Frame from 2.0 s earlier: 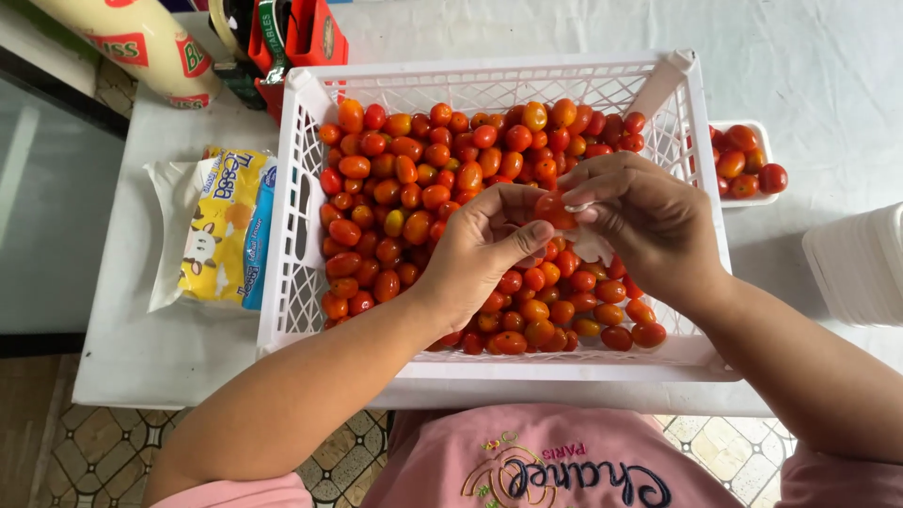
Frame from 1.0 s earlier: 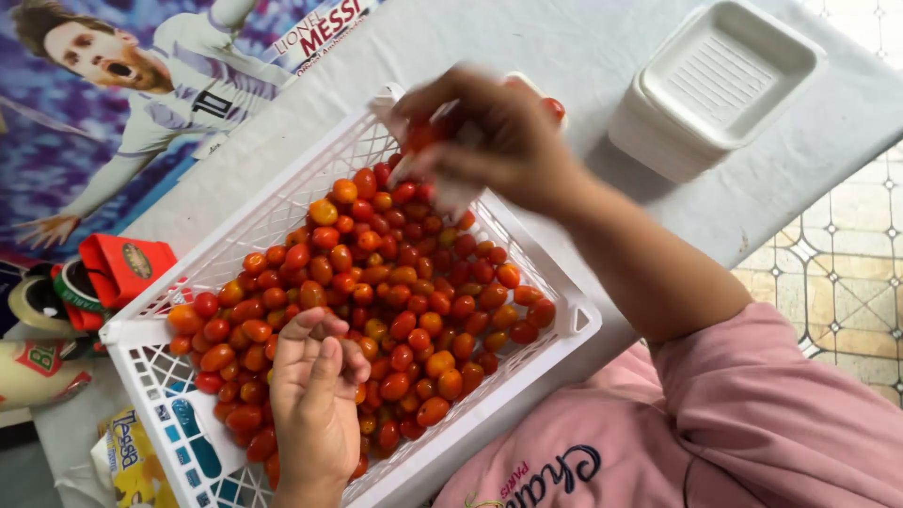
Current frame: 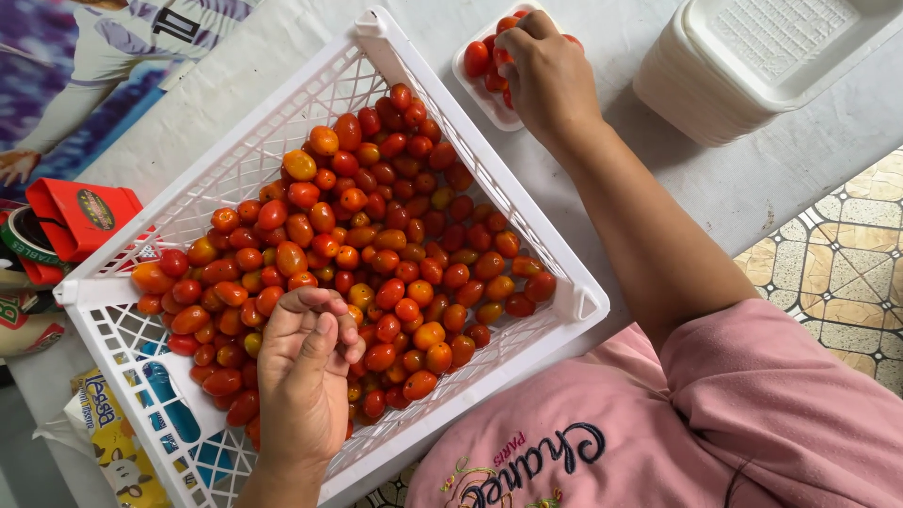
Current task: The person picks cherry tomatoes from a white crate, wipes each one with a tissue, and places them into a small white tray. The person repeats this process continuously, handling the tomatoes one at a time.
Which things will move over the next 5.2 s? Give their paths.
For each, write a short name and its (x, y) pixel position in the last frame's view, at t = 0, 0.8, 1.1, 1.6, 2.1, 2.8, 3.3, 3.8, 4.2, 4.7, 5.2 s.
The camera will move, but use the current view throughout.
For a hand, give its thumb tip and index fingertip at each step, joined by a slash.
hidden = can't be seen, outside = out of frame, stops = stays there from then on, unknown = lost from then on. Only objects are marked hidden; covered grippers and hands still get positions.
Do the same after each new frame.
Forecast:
crumpled white tissue: hidden (534, 76) (496, 77) (490, 58) (322, 244) (303, 255) (308, 280) (336, 258) (323, 232) (303, 253) (382, 61)
orange-red cherry tomato: hidden hidden hidden hidden (312, 277) (292, 297) (297, 276) (298, 273) (299, 271) (294, 297) (339, 85)
left hand: (330, 319)/(327, 303) (320, 304)/(307, 290) (364, 257)/(354, 231) (338, 220)/(349, 207) (299, 286)/(302, 255) (279, 306)/(274, 266) (275, 286)/(314, 262) (296, 289)/(314, 252) (316, 295)/(271, 256) (306, 315)/(227, 292) (293, 337)/(230, 303)
right hand: (519, 62)/(509, 55) (544, 52)/(558, 57) (498, 87)/(503, 52) (500, 80)/(486, 33) (333, 250)/(301, 227) (307, 261)/(287, 245) (306, 299)/(278, 276) (326, 259)/(315, 244) (309, 225)/(307, 203) (289, 245)/(288, 235) (354, 100)/(359, 87)

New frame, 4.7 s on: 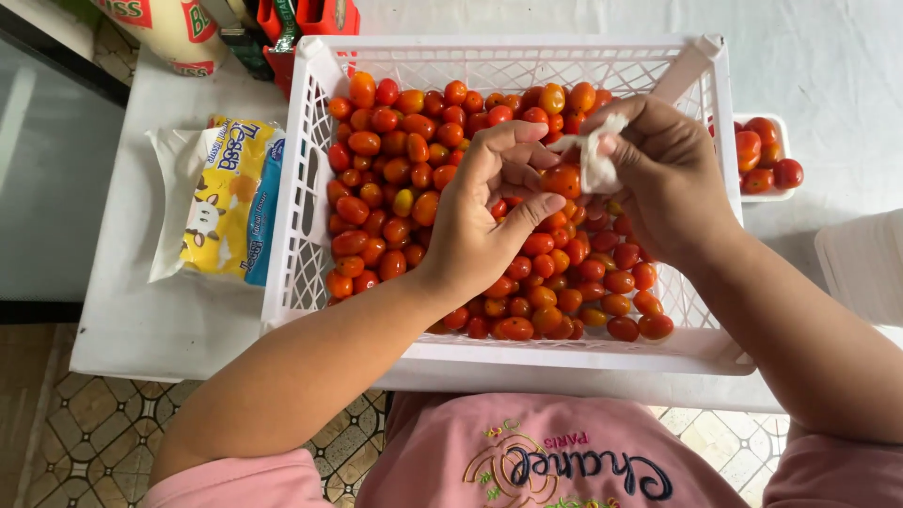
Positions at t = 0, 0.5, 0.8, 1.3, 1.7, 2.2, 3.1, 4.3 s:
crumpled white tissue: (597, 155) (815, 72) (819, 130) (773, 149) (815, 152) (837, 156) (518, 176) (526, 179)
orange-red cherry tomato: (562, 181) (761, 64) hidden hidden hidden hidden hidden hidden
dark red cherry tomato: hidden hidden hidden hidden hidden (553, 157) (520, 211) (525, 197)
left hand: (557, 199)/(537, 137) (538, 207)/(523, 147) (538, 226)/(539, 198) (497, 159)/(494, 137) (530, 176)/(528, 139) (562, 165)/(559, 144) (517, 200)/(525, 185) (527, 210)/(523, 152)
right hand: (600, 141)/(595, 134) (757, 82)/(773, 77) (805, 133)/(814, 122) (774, 153)/(777, 134) (795, 151)/(828, 131) (824, 153)/(854, 139) (541, 185)/(519, 175) (536, 183)/(536, 174)

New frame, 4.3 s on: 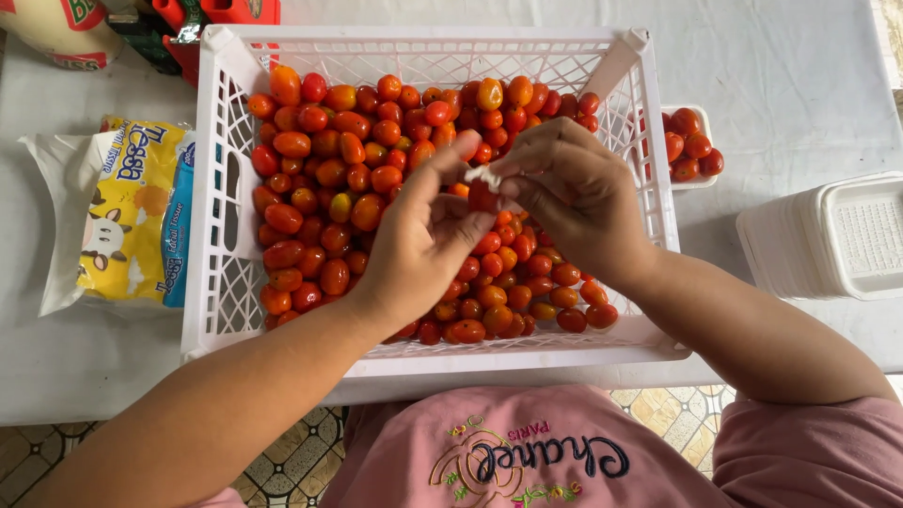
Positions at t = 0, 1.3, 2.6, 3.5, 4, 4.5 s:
crumpled white tissue: (484, 178) (483, 195) (830, 101) hidden hidden (774, 62)
dark red cherry tomato: (484, 196) (472, 179) (814, 71) (698, 135) hidden hidden
left hand: (486, 210)/(479, 148) (491, 211)/(479, 167) (452, 202)/(448, 189) (444, 183)/(450, 184) (452, 174)/(453, 161) (468, 174)/(462, 148)
right hand: (495, 181)/(494, 172) (496, 177)/(494, 191) (790, 88)/(800, 69) (711, 127)/(699, 126) unknown

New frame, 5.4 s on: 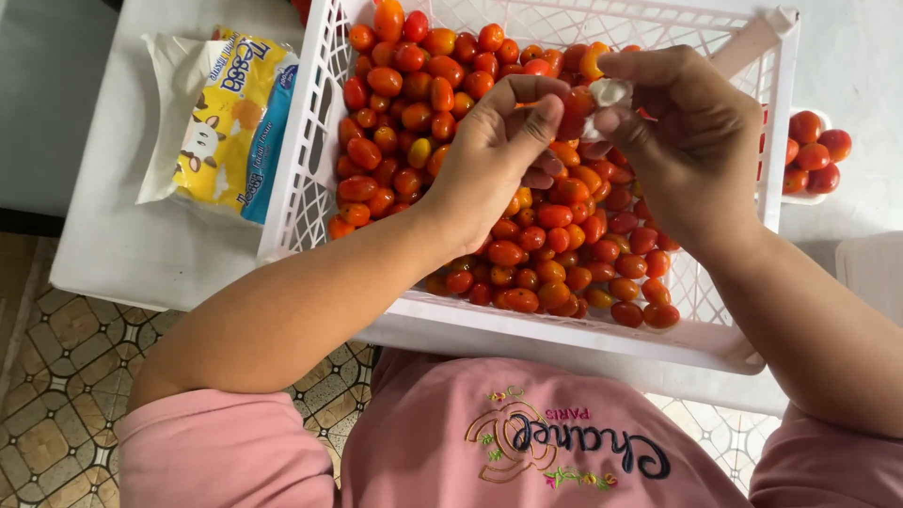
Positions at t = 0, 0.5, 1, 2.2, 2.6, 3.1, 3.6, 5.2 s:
crumpled white tissue: (607, 102) (615, 135) (589, 159) (621, 142) (642, 163) outside (806, 116) (714, 132)
red cherry tomato: (573, 111) (592, 141) (574, 132) (599, 135) (581, 152) outside (782, 121) hidden
left hand: (554, 108)/(562, 99) (592, 156)/(600, 123) (580, 133)/(595, 101) (593, 167)/(576, 79) (552, 132)/(528, 56) (535, 118)/(539, 101) (541, 103)/(536, 106) (612, 131)/(613, 131)
right hand: (594, 114)/(605, 72) (616, 112)/(605, 121) (578, 151)/(586, 143) (607, 150)/(615, 139) (614, 188)/(616, 136) outside (796, 126)/(787, 111) (744, 125)/(744, 122)

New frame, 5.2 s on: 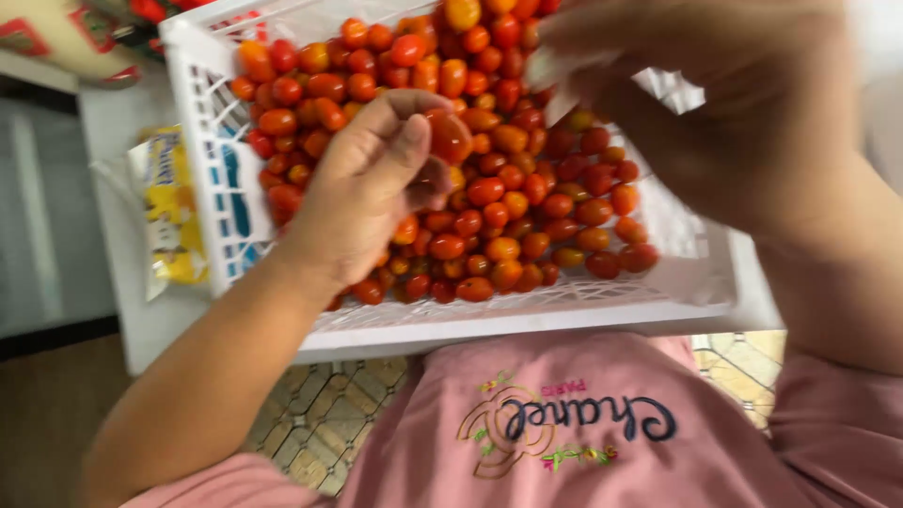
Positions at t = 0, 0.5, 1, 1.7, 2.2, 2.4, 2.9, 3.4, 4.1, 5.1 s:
crumpled white tissue: (550, 80) (388, 199) (416, 165) (429, 171) (421, 177) (434, 164) (434, 165) (449, 149) (441, 184) (435, 178)
oval red cherry tomato: (446, 137) (433, 160) (420, 183) (425, 181) (410, 179) (409, 175) (407, 164) (419, 152) (416, 152) (712, 14)
left hand: (424, 133)/(442, 123) (372, 172)/(396, 150) (389, 174)/(418, 157) (436, 201)/(430, 135) (442, 194)/(419, 161) (435, 191)/(407, 155) (385, 164)/(383, 119) (440, 192)/(441, 166) (420, 180)/(414, 150) (408, 188)/(413, 166)
right hand: (582, 58)/(575, 56) (390, 181)/(369, 173) (408, 156)/(401, 148) (423, 155)/(422, 146) (428, 142)/(410, 153) (432, 147)/(417, 142) (417, 174)/(400, 127) (422, 170)/(422, 126) (426, 148)/(424, 134) outside

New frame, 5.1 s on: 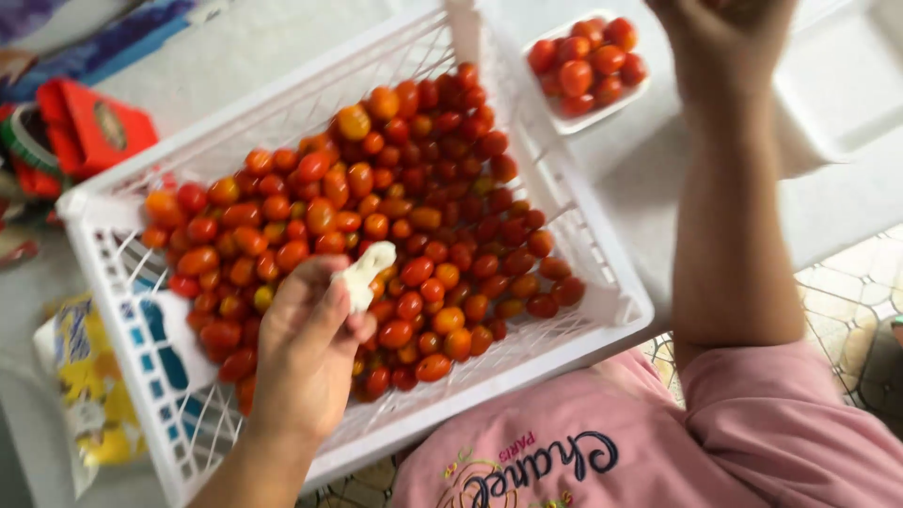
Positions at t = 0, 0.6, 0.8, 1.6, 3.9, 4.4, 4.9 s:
small white tray: (587, 71) (587, 71) (587, 71) (587, 60) outside outside outside
oval red cherry tomato: (548, 90) (629, 24) (630, 19) (616, 25) hidden hidden hidden
right hand: outside/(703, 4) (635, 38)/(637, 22) (634, 22)/(631, 11) (581, 56)/outside outside outside (732, 133)/(788, 53)

